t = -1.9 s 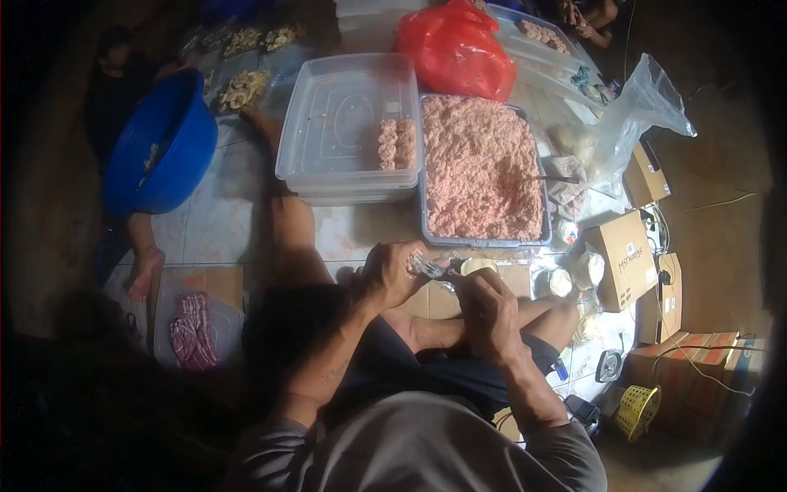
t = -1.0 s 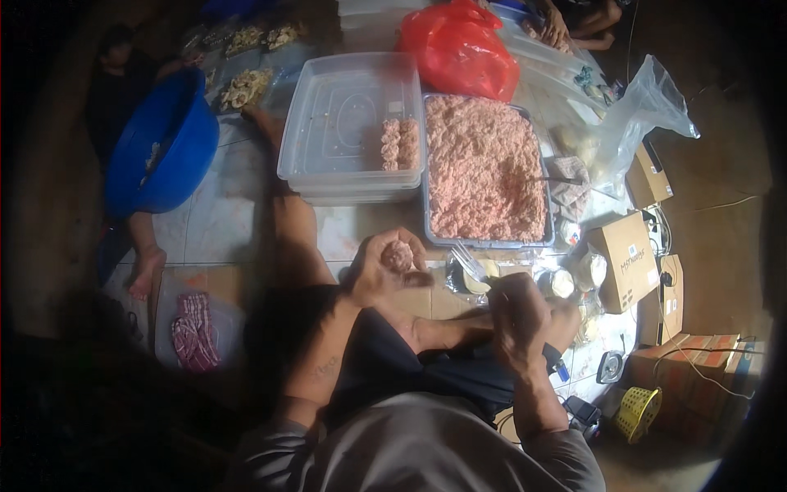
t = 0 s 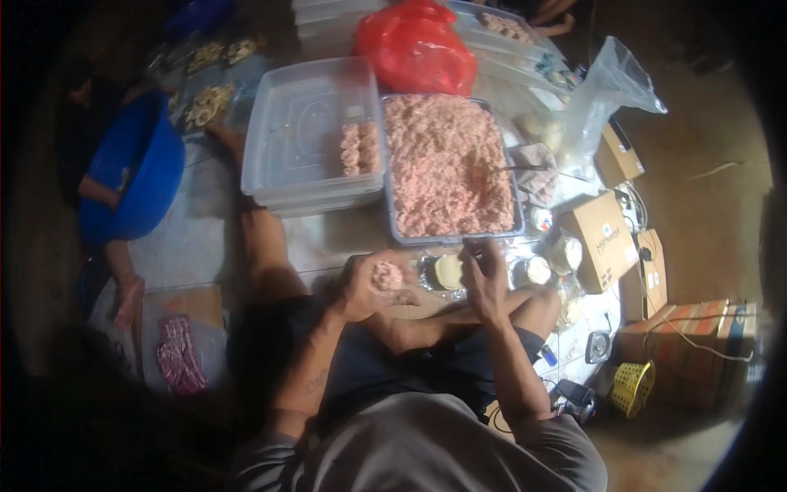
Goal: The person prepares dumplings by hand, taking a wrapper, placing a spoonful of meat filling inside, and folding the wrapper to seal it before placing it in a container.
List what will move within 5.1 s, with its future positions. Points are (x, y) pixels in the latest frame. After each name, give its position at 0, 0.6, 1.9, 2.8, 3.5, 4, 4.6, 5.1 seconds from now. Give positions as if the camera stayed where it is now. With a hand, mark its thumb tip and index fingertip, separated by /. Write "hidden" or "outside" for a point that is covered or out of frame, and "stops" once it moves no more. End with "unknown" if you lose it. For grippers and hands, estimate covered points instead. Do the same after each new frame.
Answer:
metal fork: (466, 244) (418, 273) (413, 274) (411, 277) (488, 274) (484, 269) (481, 241) (463, 213)
meat-filled dumpling: (387, 274) (396, 263) (372, 264) (358, 264) (312, 156) (328, 173) (334, 175) (334, 175)
left hand: (415, 302)/(404, 272) (420, 280)/(407, 267) (393, 269)/(381, 257) (389, 271)/(369, 265) (336, 164)/(319, 156) (342, 155)/(325, 171) (421, 262)/(415, 257) (418, 276)/(432, 270)
right hand: (466, 254)/(466, 252) (442, 291)/(436, 287) (441, 284)/(434, 276) (438, 295)/(433, 284) (492, 285)/(491, 287) (491, 279)/(489, 282) (496, 258)/(498, 257) (480, 218)/(482, 221)

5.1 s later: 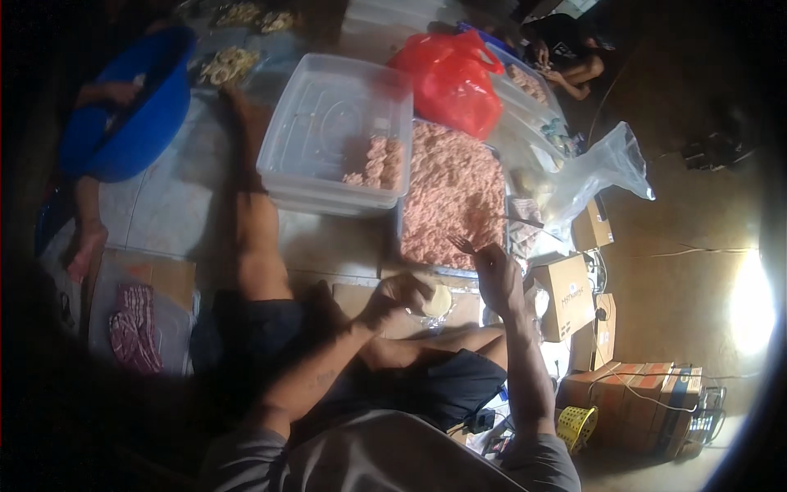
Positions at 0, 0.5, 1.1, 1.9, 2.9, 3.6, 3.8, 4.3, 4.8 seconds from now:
metal fork: (466, 247) (433, 266) (483, 245) hidden hidden hidden (456, 239) (434, 267) (493, 260)
meat-filled dumpling: hidden hidden hidden hidden (420, 308) (424, 303) (420, 308) (424, 256) (347, 282)
left hand: (416, 298)/(427, 294) (358, 245)/(428, 251) (410, 271)/(441, 279) (428, 315)/(433, 302) (403, 315)/(407, 299) (433, 321)/(421, 316) (428, 291)/(432, 298) (374, 227)/(432, 227) (333, 248)/(358, 257)
right hand: (481, 255)/(481, 258) (449, 276)/(445, 273) (482, 257)/(482, 257) (446, 230)/(444, 236) (453, 233)/(456, 238) (444, 228)/(446, 234) (462, 243)/(465, 248) (437, 289)/(437, 282) (498, 271)/(493, 268)

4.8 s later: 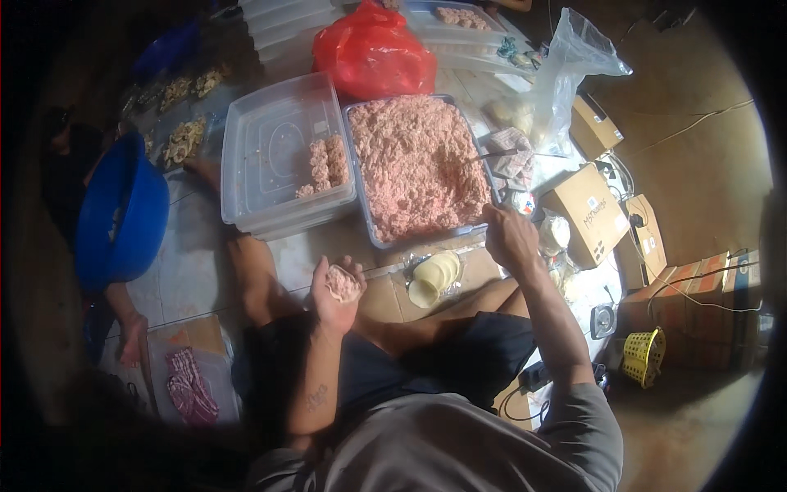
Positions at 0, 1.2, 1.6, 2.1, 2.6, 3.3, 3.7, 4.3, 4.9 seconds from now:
metal fork: (480, 209) (384, 277) (377, 278) (386, 270) (398, 265) (415, 257) (415, 262) (420, 270) (409, 272)
meat-filled dumpling: (342, 284) (362, 279) (353, 278) (351, 296) (370, 282) (353, 264) (350, 265) (341, 275) (333, 274)
left hand: (318, 259)/(343, 258) (313, 257)/(370, 255) (306, 261)/(360, 250) (322, 260)/(363, 254) (368, 292)/(366, 273) (388, 271)/(371, 256) (387, 275)/(367, 259) (386, 292)/(362, 263) (372, 291)/(355, 260)
right hand: (488, 219)/(484, 217) (417, 297)/(398, 282) (406, 304)/(391, 289) (408, 287)/(402, 277) (390, 266)/(390, 255) (423, 276)/(413, 273) (424, 281)/(414, 277) (426, 286)/(418, 285) (415, 291)/(407, 288)

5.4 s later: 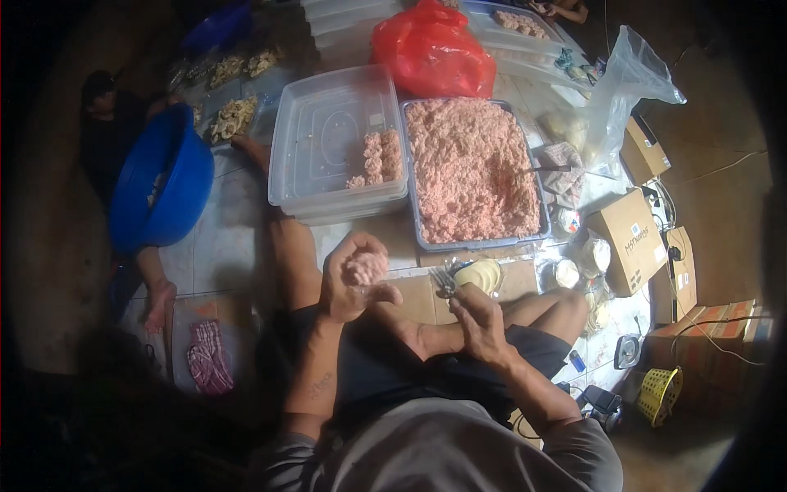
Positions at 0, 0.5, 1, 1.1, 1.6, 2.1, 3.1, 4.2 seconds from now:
metal fork: (444, 282) (461, 274) (430, 295) (428, 296) (481, 235) (447, 286) (506, 231) (437, 284)
meat-filled dumpling: (365, 268) (378, 269) (398, 278) (402, 281) (405, 305) (428, 276) (409, 281) (408, 277)
left hand: (411, 298)/(391, 259) (410, 289)/(393, 245) (418, 292)/(410, 273) (418, 293)/(408, 276) (423, 327)/(422, 304) (445, 289)/(435, 272) (434, 308)/(421, 281) (429, 285)/(417, 269)
right hand: (453, 302)/(444, 293) (473, 291)/(471, 278) (466, 305)/(458, 292) (461, 305)/(452, 292) (492, 247)/(492, 253) (482, 296)/(477, 288) (512, 248)/(508, 247) (474, 304)/(465, 293)

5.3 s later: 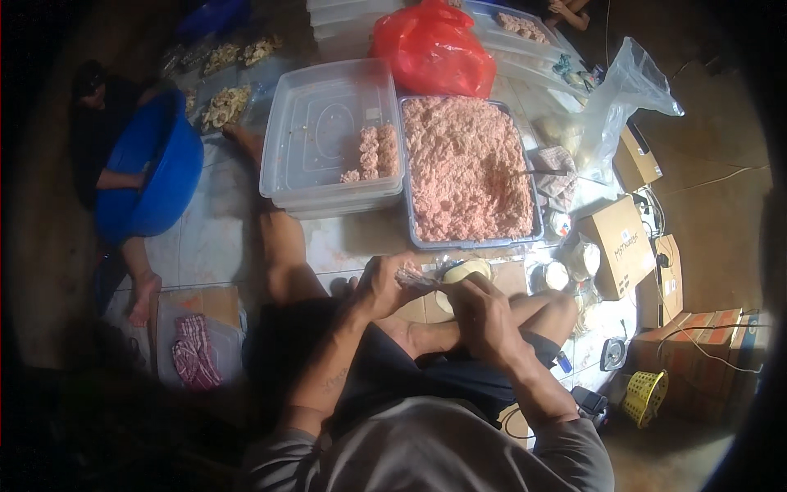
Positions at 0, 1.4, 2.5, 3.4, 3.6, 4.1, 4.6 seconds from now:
metal fork: (423, 282) (417, 276) (450, 275) (561, 237) (558, 243) (555, 242) (550, 236)
meat-filled dumpling: (407, 274) (398, 272) (388, 263) (328, 158) (326, 148) (325, 162) (341, 161)
left hand: (426, 292)/(417, 275) (422, 283)/(405, 274) (425, 271)/(404, 257) (355, 168)/(343, 152) (348, 151)/(340, 148) (343, 137)/(333, 154) (361, 132)/(332, 157)
right hand: (462, 299)/(450, 286) (455, 298)/(440, 281) (468, 286)/(464, 281) (559, 250)/(560, 245) (555, 255)/(556, 251) (551, 252)/(552, 249) (546, 247)/(547, 245)

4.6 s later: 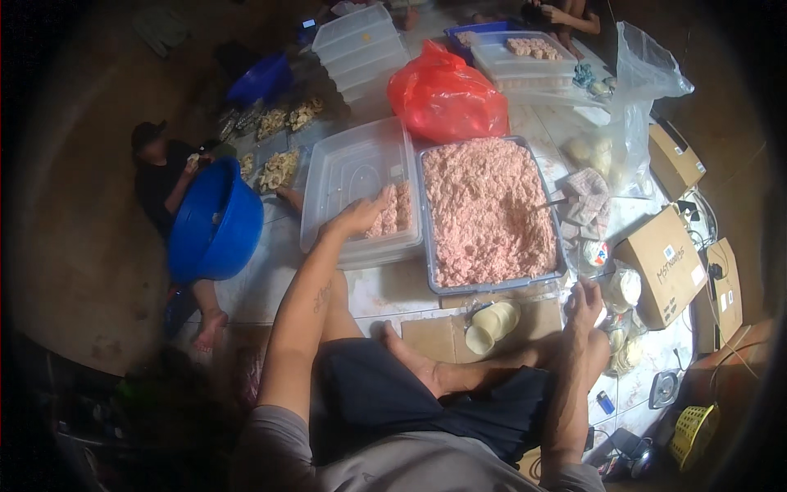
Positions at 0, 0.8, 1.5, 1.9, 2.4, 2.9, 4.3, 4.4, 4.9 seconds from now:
metal fork: (578, 271) (498, 265) (498, 265) (498, 265) hidden hidden hidden hidden hidden
checkered cloth: (585, 202) (585, 202) (586, 205) (600, 203) (410, 251) (416, 255) (428, 293) (410, 272) (444, 206)
left hand: (384, 192)/(367, 215) (420, 323)/(428, 328) (333, 322)/(381, 316) (383, 302)/(439, 304) (428, 285)/(431, 251) (410, 262)/(433, 245) (350, 216)/(355, 183) (398, 231)/(418, 195) (461, 284)/(451, 207)
right hand: (577, 283)/(579, 280) (572, 262)/(572, 270) (586, 218)/(596, 197) (633, 195)/(637, 191) (440, 325)/(418, 285) (456, 258)/(466, 219) (442, 266)/(440, 253) (405, 239)/(424, 213) (458, 225)/(465, 196)

